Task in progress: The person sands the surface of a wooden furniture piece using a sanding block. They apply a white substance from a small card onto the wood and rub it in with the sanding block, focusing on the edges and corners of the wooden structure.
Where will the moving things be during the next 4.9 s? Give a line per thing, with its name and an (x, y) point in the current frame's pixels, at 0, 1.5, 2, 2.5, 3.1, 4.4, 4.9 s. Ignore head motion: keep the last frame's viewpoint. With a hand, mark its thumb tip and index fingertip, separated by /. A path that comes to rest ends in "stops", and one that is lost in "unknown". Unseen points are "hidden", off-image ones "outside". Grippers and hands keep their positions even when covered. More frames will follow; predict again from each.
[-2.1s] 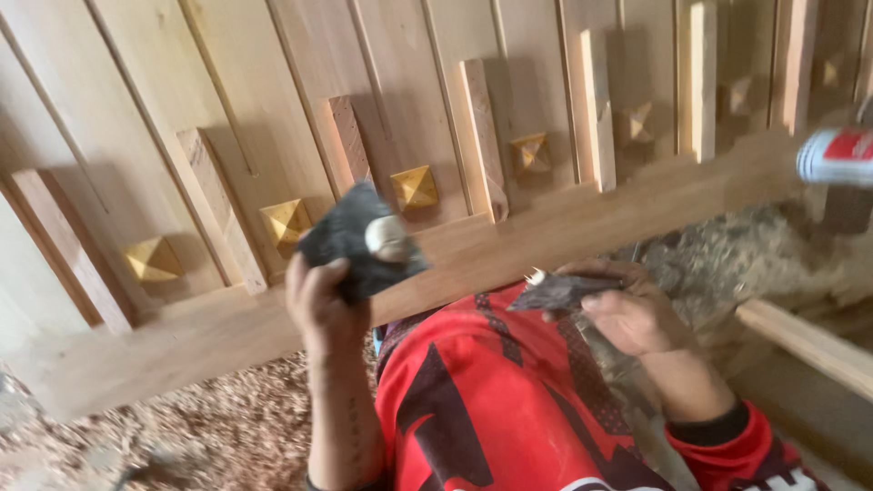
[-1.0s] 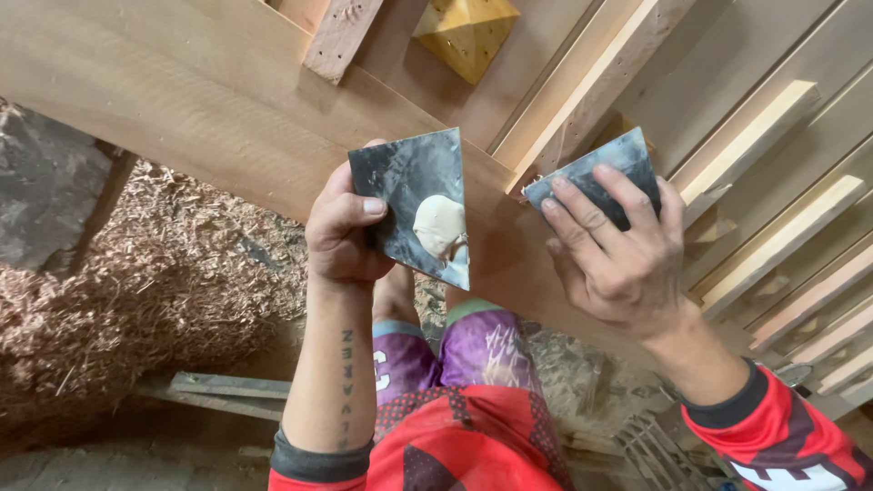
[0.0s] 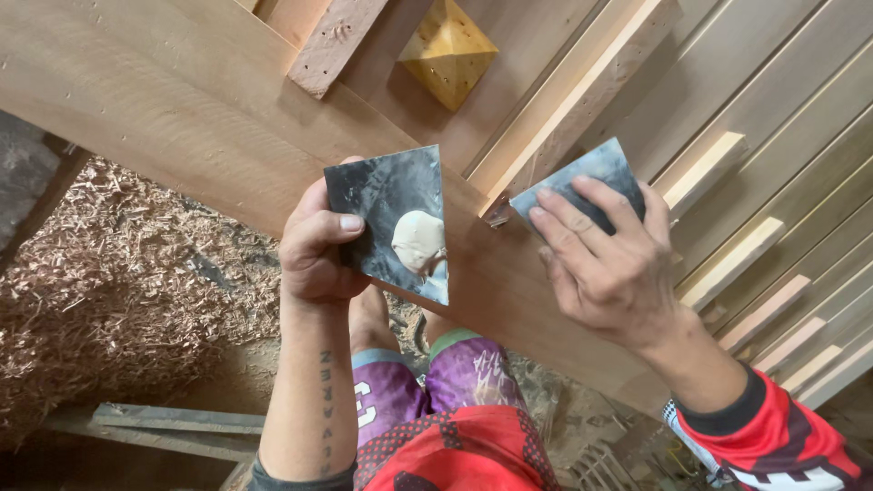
dark metal card with white putty blob: (390, 221) (382, 218) (384, 220) (397, 217) (381, 230) (369, 226) (371, 230)
blue-gray metal scraper card: (581, 195) (614, 145) (613, 157) (598, 176) (642, 112) (664, 128) (705, 95)
left hand: (346, 217)/(375, 164) (339, 218)/(366, 169) (341, 218)/(369, 172) (351, 216)/(377, 186) (338, 231)/(369, 191) (331, 230)/(354, 186) (332, 231)/(359, 198)
right hand: (551, 248)/(539, 215) (589, 202)/(574, 170) (574, 210)/(571, 175) (558, 222)/(553, 185) (592, 174)/(601, 131) (619, 182)/(619, 140) (650, 145)/(656, 97)

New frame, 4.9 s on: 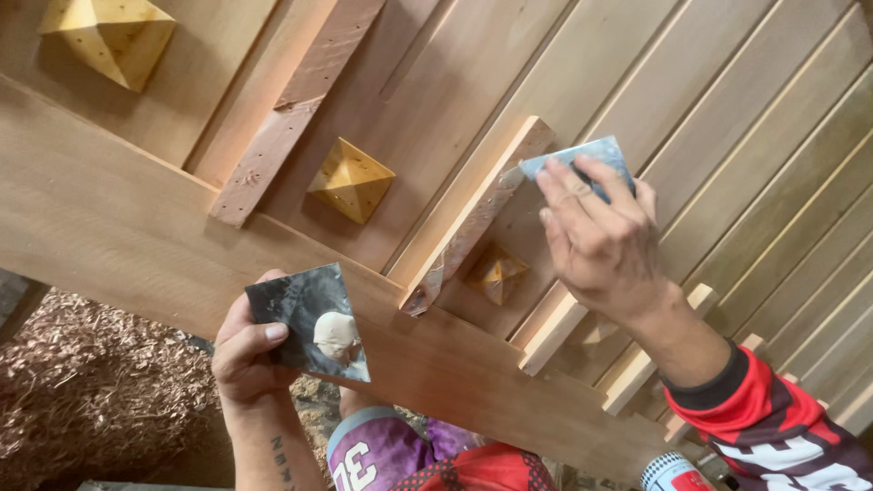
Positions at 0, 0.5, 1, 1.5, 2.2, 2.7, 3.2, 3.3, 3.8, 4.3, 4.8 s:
dark metal card with white putty blob: (310, 321) (312, 318) (306, 319) (311, 317) (360, 288) (347, 303) (255, 340) (246, 341) (266, 303) (263, 293) (262, 295)
blue-gray metal scraper card: (581, 169) (569, 178) (581, 173) (597, 166) (473, 290) (425, 338) (371, 340) (355, 344) (394, 355) (472, 257) (468, 243)
left hand: (269, 328)/(296, 291) (270, 325)/(298, 292) (266, 325)/(291, 284) (267, 320)/(296, 281) (326, 312)/(334, 264) (320, 329)/(325, 283) (227, 356)/(247, 323) (221, 357)/(242, 322) (242, 321)/(254, 280) (218, 299)/(250, 263) (221, 295)/(253, 265)
right hand: (547, 215)/(540, 174) (541, 223)/(533, 191) (543, 221)/(537, 189) (562, 202)/(554, 169) (520, 288)/(470, 255) (436, 377)/(421, 322) (363, 407)/(345, 372) (343, 408)/(325, 374) (423, 391)/(410, 360) (475, 273)/(475, 252) (467, 255)/(470, 238)

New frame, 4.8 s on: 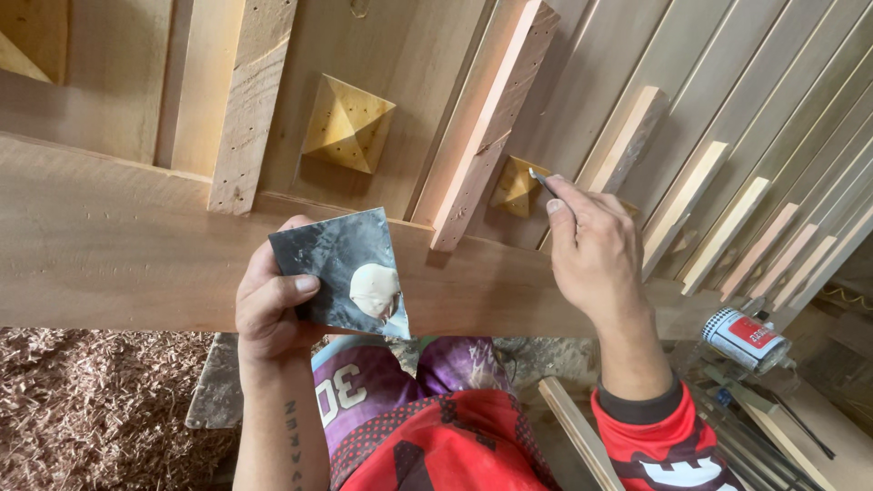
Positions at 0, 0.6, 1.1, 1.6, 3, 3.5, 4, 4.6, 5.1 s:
dark metal card with white putty blob: (342, 273) (342, 268) (343, 269) (323, 269) (323, 267) (297, 262) (308, 288) (358, 264) (371, 268)
blue-gray metal scraper card: (551, 184) (546, 195) (574, 192) (569, 164) (579, 191) (589, 264) (542, 236) (551, 213) (544, 183)
left hand: (302, 281)/(323, 241) (301, 279)/(321, 238) (302, 282)/(327, 239) (278, 289)/(295, 238) (282, 285)/(295, 234) (245, 281)/(263, 223) (273, 292)/(294, 255) (325, 251)/(352, 230) (339, 252)/(364, 237)
right hand: (554, 199)/(551, 178) (558, 210)/(550, 191) (552, 237)/(543, 200) (543, 226)/(524, 194) (563, 247)/(543, 216) (622, 260)/(591, 225) (566, 234)/(553, 223) (554, 219)/(553, 201) (536, 211)/(550, 179)

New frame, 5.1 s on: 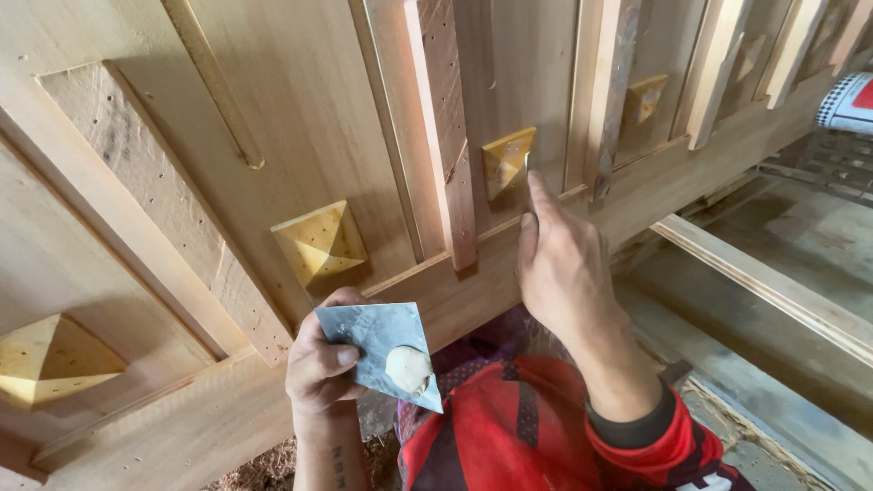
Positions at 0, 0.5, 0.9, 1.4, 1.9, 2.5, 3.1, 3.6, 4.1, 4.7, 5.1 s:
dark metal card with white putty blob: (382, 351) (379, 354) (377, 350) (276, 404) (348, 473) (394, 437) (405, 416) (401, 427) (407, 417) (404, 418) (399, 422)
blue-gray metal scraper card: (529, 181) (560, 203) (617, 227) (563, 319) (298, 357) (187, 340) (227, 345) (218, 386) (259, 357) (213, 296) (201, 413)
left hand: (343, 356)/(363, 318) (339, 357)/(362, 313) (338, 353)/(357, 306) (234, 425)/(253, 360) outside/(318, 443) (384, 489)/(324, 403) (393, 457)/(367, 378) (396, 458)/(353, 395) (406, 442)/(377, 401) (402, 444)/(380, 407) (398, 445)/(373, 410)
right hand: (530, 221)/(534, 173) (567, 209)/(562, 173) (643, 233)/(621, 187) (601, 367)/(547, 305) (372, 360)/(335, 364) (318, 329)/(255, 341) (343, 345)/(278, 347) (320, 376)/(246, 379) (300, 373)/(265, 350) (223, 325)/(203, 277) (272, 407)/(223, 397)

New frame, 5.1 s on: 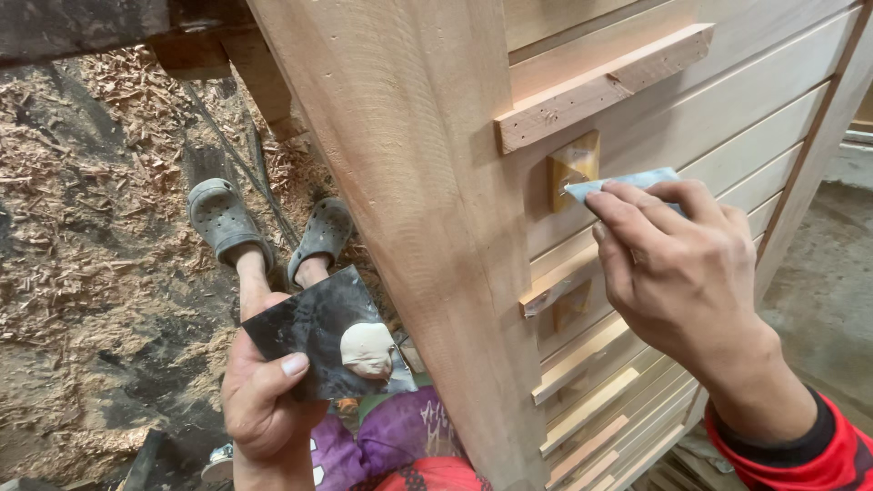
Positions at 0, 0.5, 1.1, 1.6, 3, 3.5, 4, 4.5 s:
dark metal card with white putty blob: (329, 338) (330, 342) (353, 340) (369, 295) (359, 270) (354, 272) (366, 272) (396, 258)
blue-gray metal scraper card: (625, 192) (605, 228) (656, 260) (627, 270) (602, 274) (626, 279) (618, 276) (594, 276)
left hand: (289, 359)/(309, 306) (289, 369)/(309, 293) (314, 360)/(342, 302) (335, 291)/(364, 248) (326, 259)/(352, 221) (325, 257)/(355, 221) (333, 262)/(360, 228) (369, 255)/(389, 211)
right hand: (604, 220)/(594, 194) (627, 261)/(612, 222) (632, 293)/(651, 253) (594, 289)/(615, 265) (563, 293)/(572, 268) (592, 293)/(603, 268) (583, 294)/(595, 264) (570, 294)/(575, 268)

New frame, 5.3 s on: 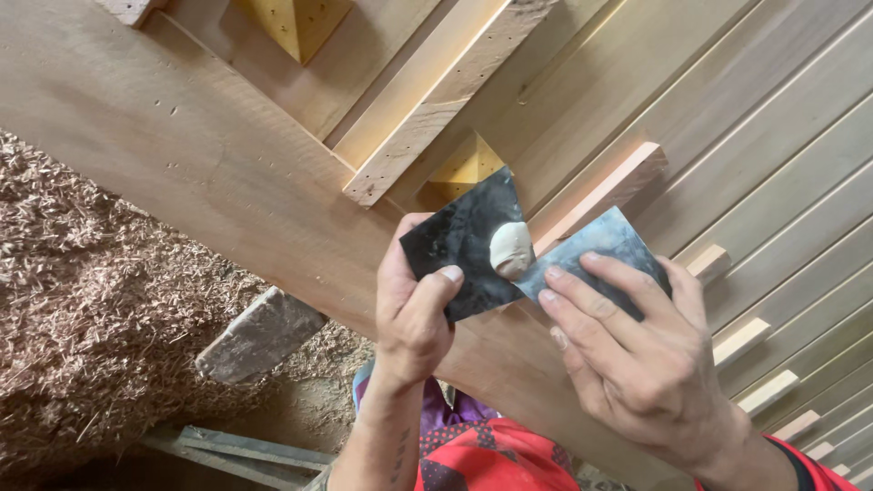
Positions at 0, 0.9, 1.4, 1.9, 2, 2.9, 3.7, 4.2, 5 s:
dark metal card with white putty blob: (471, 247) (422, 261) (424, 265) (427, 260) (426, 259) (432, 261) (434, 258) (427, 261) (429, 254)
blue-gray metal scraper card: (595, 266) (655, 233) (662, 215) (658, 234) (634, 242) (622, 243) (587, 256) (579, 278) (575, 268)
left hand: (454, 271)/(456, 224) (388, 267)/(409, 225) (388, 270)/(409, 232) (388, 265)/(410, 228) (389, 264)/(409, 226) (393, 265)/(415, 226) (397, 264)/(420, 225) stops
right hand: (568, 329)/(552, 295) (620, 270)/(620, 239) (627, 253)/(625, 222) (626, 275)/(620, 239) (604, 287)/(601, 255) (587, 282)/(583, 250) (553, 298)/(549, 269) (548, 323)/(544, 289) (545, 308)/(544, 279)

